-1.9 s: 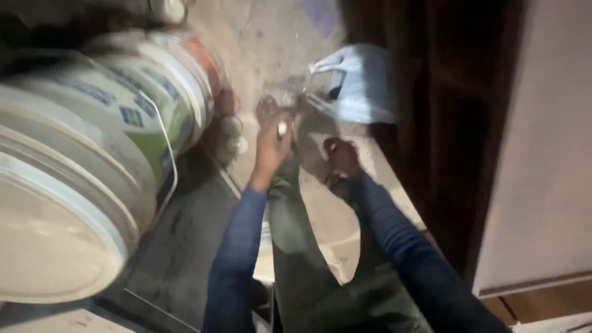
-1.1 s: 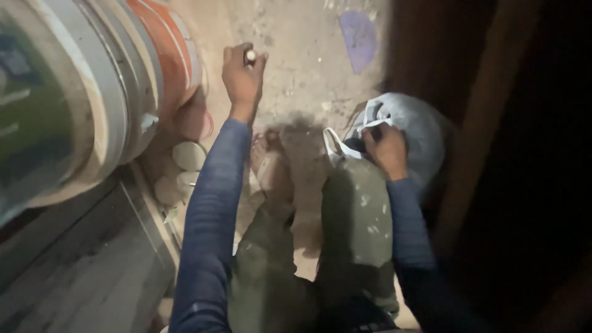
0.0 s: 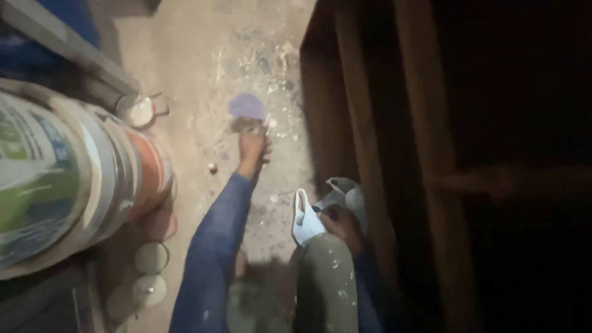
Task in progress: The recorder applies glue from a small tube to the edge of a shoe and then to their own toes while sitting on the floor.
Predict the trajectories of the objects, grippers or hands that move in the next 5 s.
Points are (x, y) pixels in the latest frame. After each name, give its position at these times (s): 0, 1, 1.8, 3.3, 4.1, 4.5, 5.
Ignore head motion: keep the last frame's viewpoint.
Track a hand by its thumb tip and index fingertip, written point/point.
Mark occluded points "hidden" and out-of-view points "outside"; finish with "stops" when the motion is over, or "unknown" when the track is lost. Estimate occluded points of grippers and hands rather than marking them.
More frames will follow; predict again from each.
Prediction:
small glue tube with white nozzle: (213, 168) (213, 168) (213, 168) (213, 168) (213, 168) (225, 192) (253, 189)
dark grey sneaker with white sole: hidden (333, 226) (327, 226) (283, 176) (281, 195) (282, 194) (285, 192)
white carry bag: (331, 209) (348, 224) (347, 222) (347, 228) (329, 222) stops
left hand: (272, 139)/(268, 138) (314, 238)/(311, 224) (299, 241)/(303, 235) (253, 171)/(244, 172) (228, 184)/(204, 169) (232, 189)/(224, 180) (259, 199)/(251, 189)
right hand: (320, 219)/(327, 214) (317, 253)/(316, 250) (339, 227)/(343, 222) (347, 250)/(348, 247) (264, 257)/(269, 245) (265, 235)/(276, 228) (278, 208)/(315, 185)

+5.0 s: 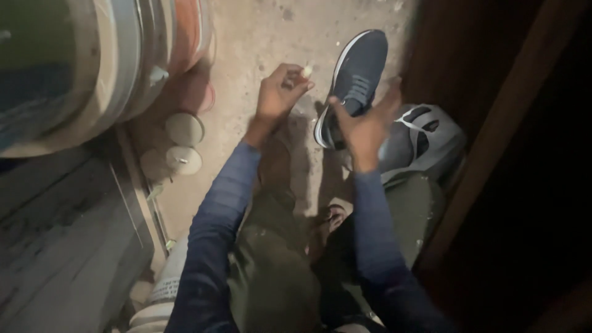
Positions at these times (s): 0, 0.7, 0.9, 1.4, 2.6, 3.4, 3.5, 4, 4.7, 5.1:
small glue tube with white nozzle: (300, 75) (293, 85) (292, 86) (300, 77) (279, 62) (263, 57) (264, 58) (270, 61) (278, 87) (277, 84)
dark grey sneaker with white sole: (354, 87) (333, 119) (335, 119) (336, 116) (338, 117) (340, 119) (340, 119) (334, 111) (334, 127) (334, 127)
left hand: (310, 89)/(303, 74) (290, 85)/(291, 79) (285, 83)/(288, 76) (298, 76)/(296, 70) (287, 61)/(282, 59) (279, 53)/(269, 58) (280, 53)/(268, 59) (262, 51)/(274, 63) (252, 86)/(283, 92) (267, 106)/(251, 79)
right hand: (334, 107)/(392, 86) (335, 136)/(365, 93) (338, 136)/(359, 93) (336, 133)/(359, 93) (340, 132)/(363, 93) (342, 134)/(366, 95) (342, 134)/(366, 95) (329, 135)/(358, 97) (273, 102)/(267, 96) (268, 103)/(263, 89)

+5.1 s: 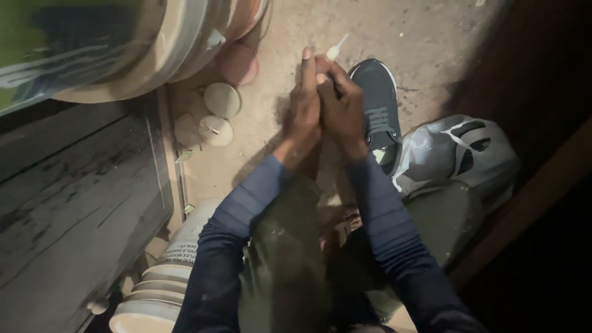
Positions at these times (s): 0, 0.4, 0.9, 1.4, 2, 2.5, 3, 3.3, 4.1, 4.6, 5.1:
small glue tube with white nozzle: (326, 61) (322, 60) (327, 64) (327, 72) (314, 66) (321, 78) (314, 71) (309, 75) (326, 69) (310, 67) (301, 85)
left hand: (318, 82)/(307, 48) (311, 79)/(306, 56) (318, 80)/(305, 56) (332, 82)/(335, 54) (323, 73)/(321, 49) (326, 80)/(318, 60) (306, 58)/(316, 56) (295, 48)/(311, 62) (308, 66)/(316, 61) (287, 48)/(315, 65) (319, 94)/(286, 47)
right hand: (319, 79)/(316, 62) (320, 80)/(319, 58) (324, 79)/(322, 59) (327, 81)/(332, 60) (323, 83)/(332, 57) (326, 52)/(346, 62) (310, 53)/(329, 73) (299, 60)/(318, 80) (333, 44)/(330, 72) (319, 53)/(325, 80) (288, 93)/(317, 103)

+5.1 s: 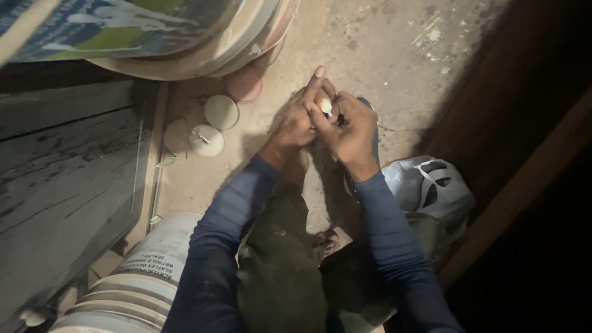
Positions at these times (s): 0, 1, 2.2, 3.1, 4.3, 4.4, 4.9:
small glue tube with white nozzle: (324, 102) (333, 84) (334, 92) hidden (317, 121) (311, 116) (299, 111)
left hand: (334, 114)/(320, 67) (318, 77)/(336, 85) (334, 80)/(333, 67) (321, 57)/(329, 33) (313, 122)/(316, 116) (316, 127)/(320, 115) (309, 117)/(309, 117)
right hand: (312, 106)/(337, 120) (323, 91)/(333, 101) (343, 130)/(339, 131) (342, 140)/(341, 141) (314, 132)/(316, 129) (310, 125)/(308, 120) (300, 121)/(300, 124)

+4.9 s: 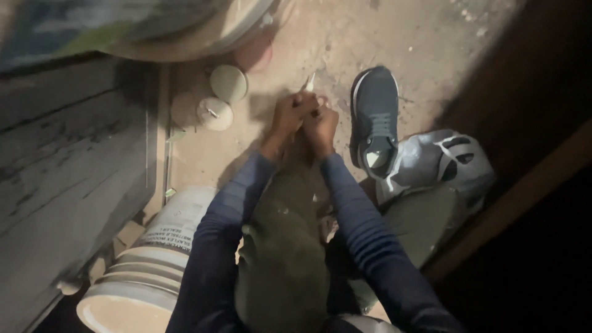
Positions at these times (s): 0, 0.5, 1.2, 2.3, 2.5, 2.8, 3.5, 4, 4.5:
small glue tube with white nozzle: (306, 93) (306, 95) (307, 99) (317, 102) (317, 100) (327, 98) (324, 100) (322, 97) (325, 93)
left hand: (318, 101)/(317, 100) (310, 100)/(311, 103) (314, 101)/(312, 105) (308, 107)/(324, 100) (315, 106)/(325, 100) (321, 108)/(329, 98) stops
right hand: (308, 106)/(308, 108) (304, 106)/(306, 103) (308, 108)/(306, 103) (312, 107)/(312, 99) (317, 109)/(314, 103) (324, 109)/(327, 109) (324, 114)/(328, 108) (321, 110)/(322, 105) (325, 109)/(329, 106)

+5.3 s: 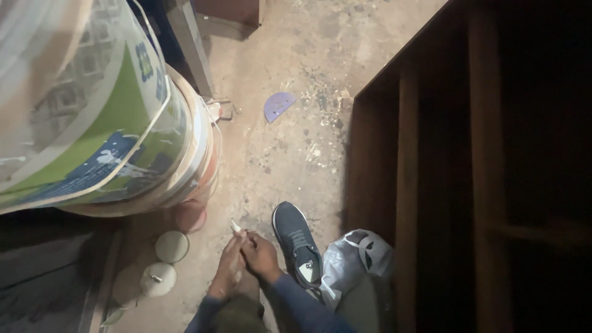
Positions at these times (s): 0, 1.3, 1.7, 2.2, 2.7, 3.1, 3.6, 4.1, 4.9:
small glue tube with white nozzle: (240, 233) (242, 218) (248, 222) (250, 242) (256, 212) (254, 212) (237, 207) (237, 205) (236, 202)
left hand: (238, 236)/(248, 232) (244, 223)/(241, 210) (253, 232)/(244, 215) (257, 244)/(259, 233) (262, 229)/(261, 218) (246, 215)/(256, 212) (240, 209)/(233, 204) (245, 195)/(237, 188) (238, 205)/(234, 199)
right hand: (242, 242)/(242, 235) (241, 222)/(247, 216) (238, 219)/(253, 224) (243, 236)/(257, 241) (272, 199)/(274, 218) (275, 195)/(271, 219) (268, 220)/(261, 240) (261, 235)/(256, 252) (264, 246)/(268, 247)

